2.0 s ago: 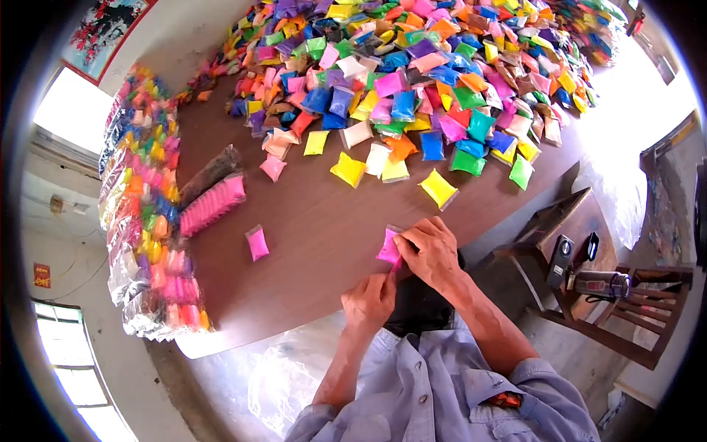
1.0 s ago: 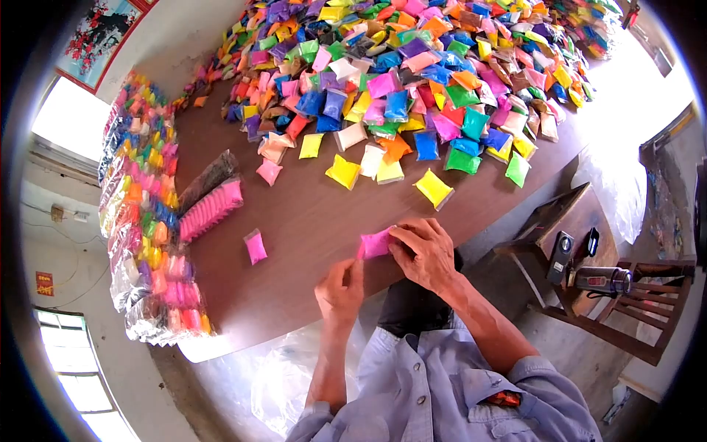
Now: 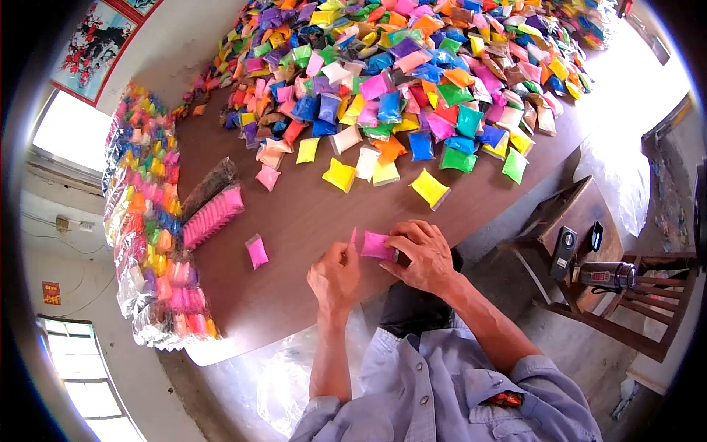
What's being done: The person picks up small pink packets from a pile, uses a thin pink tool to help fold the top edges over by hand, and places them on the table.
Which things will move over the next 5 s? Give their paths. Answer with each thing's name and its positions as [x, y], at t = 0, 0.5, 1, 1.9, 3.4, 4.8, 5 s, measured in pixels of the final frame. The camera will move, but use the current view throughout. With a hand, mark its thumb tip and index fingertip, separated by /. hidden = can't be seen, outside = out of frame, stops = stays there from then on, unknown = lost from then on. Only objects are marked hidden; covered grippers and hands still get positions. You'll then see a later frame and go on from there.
small pink packet: [377, 245] [376, 246] [374, 247] [370, 263] [369, 261] stops
thin pink plastic tool: [353, 238] [355, 233] [356, 241] [359, 256] hidden [346, 247] [353, 256]
left hand: [350, 245]/[347, 253] [352, 240]/[348, 245] [360, 256]/[358, 262] [356, 268]/[352, 272] [366, 275]/[362, 278] [341, 258]/[337, 260] [357, 261]/[352, 262]

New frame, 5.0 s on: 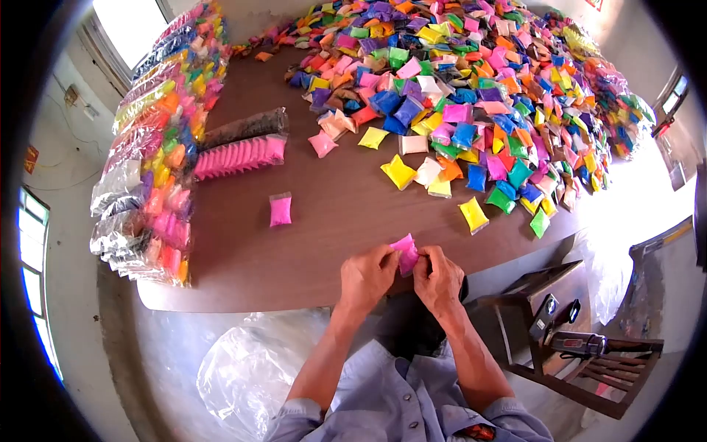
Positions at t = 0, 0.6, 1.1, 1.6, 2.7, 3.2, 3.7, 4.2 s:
small pink packet: [405, 254] [390, 256] [386, 258] stops
thin pink plastic tool: [395, 248] [373, 238] [370, 253] [365, 256] [363, 255] [360, 254] [365, 257] hidden
left hand: [398, 253]/[391, 253] [366, 249]/[361, 251] [363, 261]/[356, 264] [357, 263]/[353, 266] [357, 264]/[352, 270] [353, 265]/[348, 269] [361, 265]/[357, 267] [365, 255]/[360, 259]
right hand: [422, 257]/[424, 253] [399, 278]/[405, 266] [399, 264]/[398, 246] [395, 266]/[401, 247] [392, 270]/[398, 250] stops

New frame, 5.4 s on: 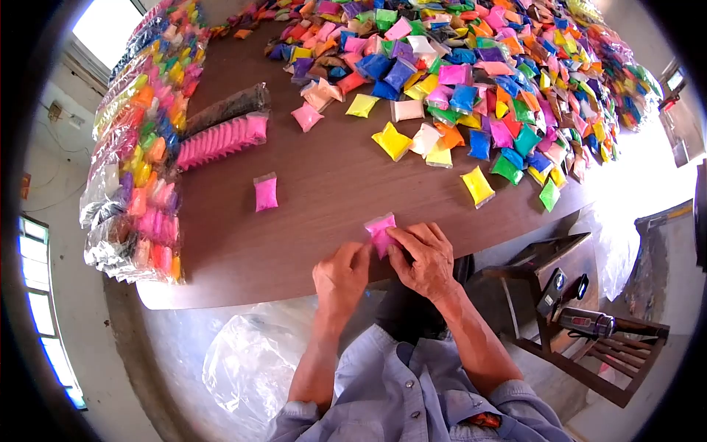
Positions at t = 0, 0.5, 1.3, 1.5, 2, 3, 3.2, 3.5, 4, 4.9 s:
small pink packet: [382, 234] [382, 234] [383, 235] [383, 234] [381, 234] [372, 236] [375, 232] [373, 237] [377, 236] [337, 206]
thin pink plastic tool: [370, 242] [376, 241] [369, 240] [372, 249] [323, 245] [245, 236] [247, 236] [246, 236] [244, 237] [240, 238]
left hand: [364, 247]/[359, 249] [368, 247]/[362, 250] [362, 249]/[355, 255] [366, 254]/[362, 259] [365, 261]/[362, 263] [245, 246]/[243, 254] [246, 247]/[245, 255] [246, 245]/[245, 255] [243, 247]/[244, 256] [240, 248]/[240, 256]
right hand: [394, 246]/[393, 232] [395, 243]/[394, 231] [396, 242]/[397, 231] [394, 242]/[396, 230] [396, 239]/[392, 226] [366, 259]/[373, 223] [371, 252]/[374, 218] [369, 259]/[371, 223] [367, 271]/[371, 228] [336, 222]/[327, 206]

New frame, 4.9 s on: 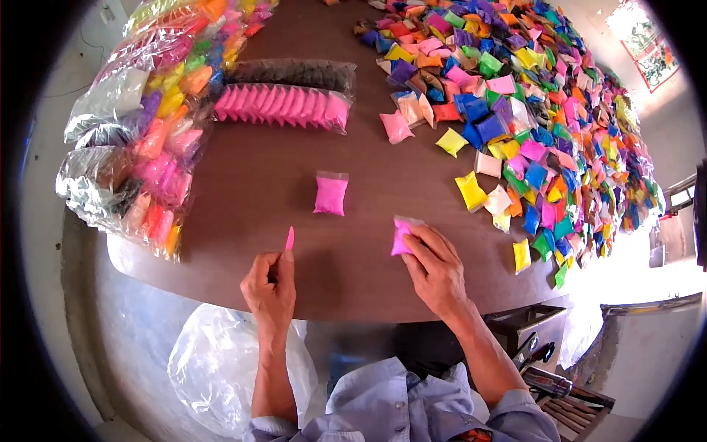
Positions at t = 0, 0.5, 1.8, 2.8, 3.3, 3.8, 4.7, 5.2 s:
small pink packet: [404, 236] [362, 196] stops
small pink packet: [534, 151] [534, 151] [534, 151] [533, 152] [530, 153] [515, 215] [458, 297] [395, 339]
thin pink plastic tool: [289, 240] [287, 239] [282, 240] [287, 240] [286, 240] [293, 242] [320, 275] [320, 275]
left hand: [286, 252]/[282, 261] [281, 251]/[279, 258] [278, 252]/[277, 260] [282, 252]/[277, 260] [279, 253]/[277, 259] [286, 254]/[281, 262] [410, 310]/[400, 293] [397, 348]/[388, 327]
right hand: [408, 255]/[408, 238] [365, 211]/[363, 195] [383, 210]/[388, 186] [528, 177]/[530, 168] [538, 175]/[535, 162] [540, 224]/[532, 218] [485, 297]/[472, 299] [415, 342]/[408, 337]

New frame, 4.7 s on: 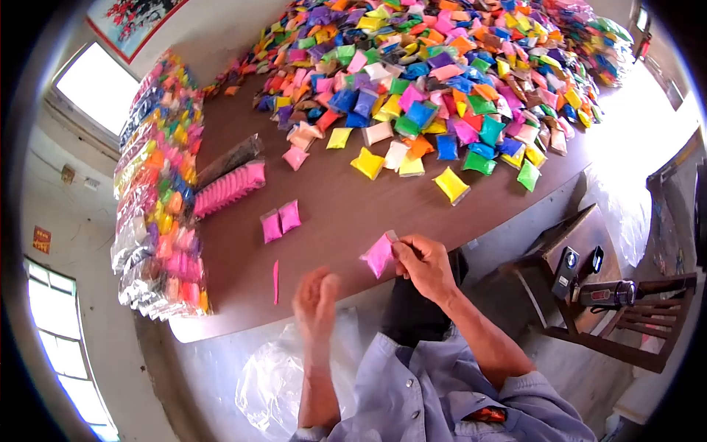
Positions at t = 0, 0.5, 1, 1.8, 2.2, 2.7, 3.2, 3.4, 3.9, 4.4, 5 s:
small pink packet: [379, 254] [344, 308] [312, 329] [342, 318] [352, 310] [373, 255] [375, 257] [377, 258] [385, 257] [391, 251] [391, 252]
thin pink plastic tool: [276, 282] [276, 282] [276, 282] [276, 282] [276, 282] [276, 282] [271, 271] [272, 270] [363, 271] [379, 262] [387, 252]
left hand: [331, 279]/[326, 270] [349, 315]/[342, 302] [307, 324]/[314, 320] [345, 327]/[344, 319] [333, 323]/[330, 320] [276, 298]/[267, 295] [268, 284]/[267, 285] [268, 285]/[267, 286] [351, 289]/[352, 282] [371, 267]/[368, 268] [377, 260]/[374, 259]
right hand: [396, 243]/[391, 250] [359, 305]/[357, 304] [351, 325]/[349, 314] [353, 323]/[347, 311] [367, 312]/[362, 301] [389, 261]/[383, 257] [395, 269]/[386, 264] [396, 272]/[388, 267] [396, 278]/[391, 269] stops

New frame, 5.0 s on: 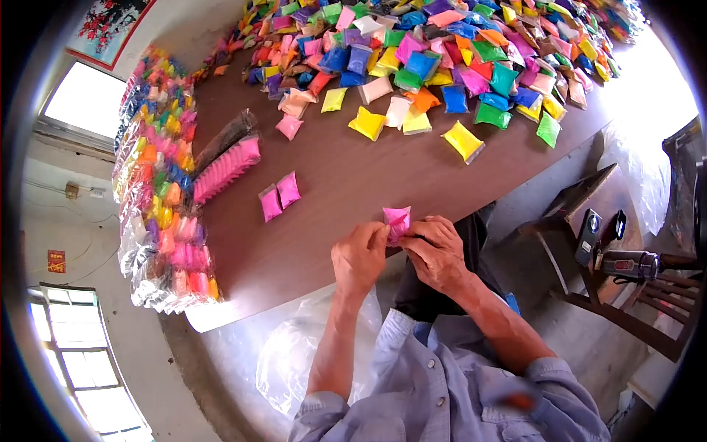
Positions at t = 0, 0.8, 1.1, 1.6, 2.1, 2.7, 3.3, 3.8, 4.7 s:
thin pink plastic tool: [394, 222] [386, 223] [392, 210] [399, 211] [386, 216] [383, 207] [390, 212] [379, 221] [391, 214]
left hand: [384, 230]/[381, 230] [376, 232]/[371, 231] [378, 225]/[376, 222] [378, 226]/[381, 223] [373, 226]/[372, 224] [366, 222]/[367, 220] [376, 220]/[375, 217] [364, 241]/[371, 227] [370, 227]/[376, 220]
right hand: [409, 249]/[404, 243] [410, 249]/[405, 243] [410, 251]/[405, 244] [411, 250]/[407, 243] [411, 250]/[406, 245] [411, 251]/[407, 244] [413, 251]/[408, 244] [396, 249]/[392, 230] [395, 247]/[392, 233]

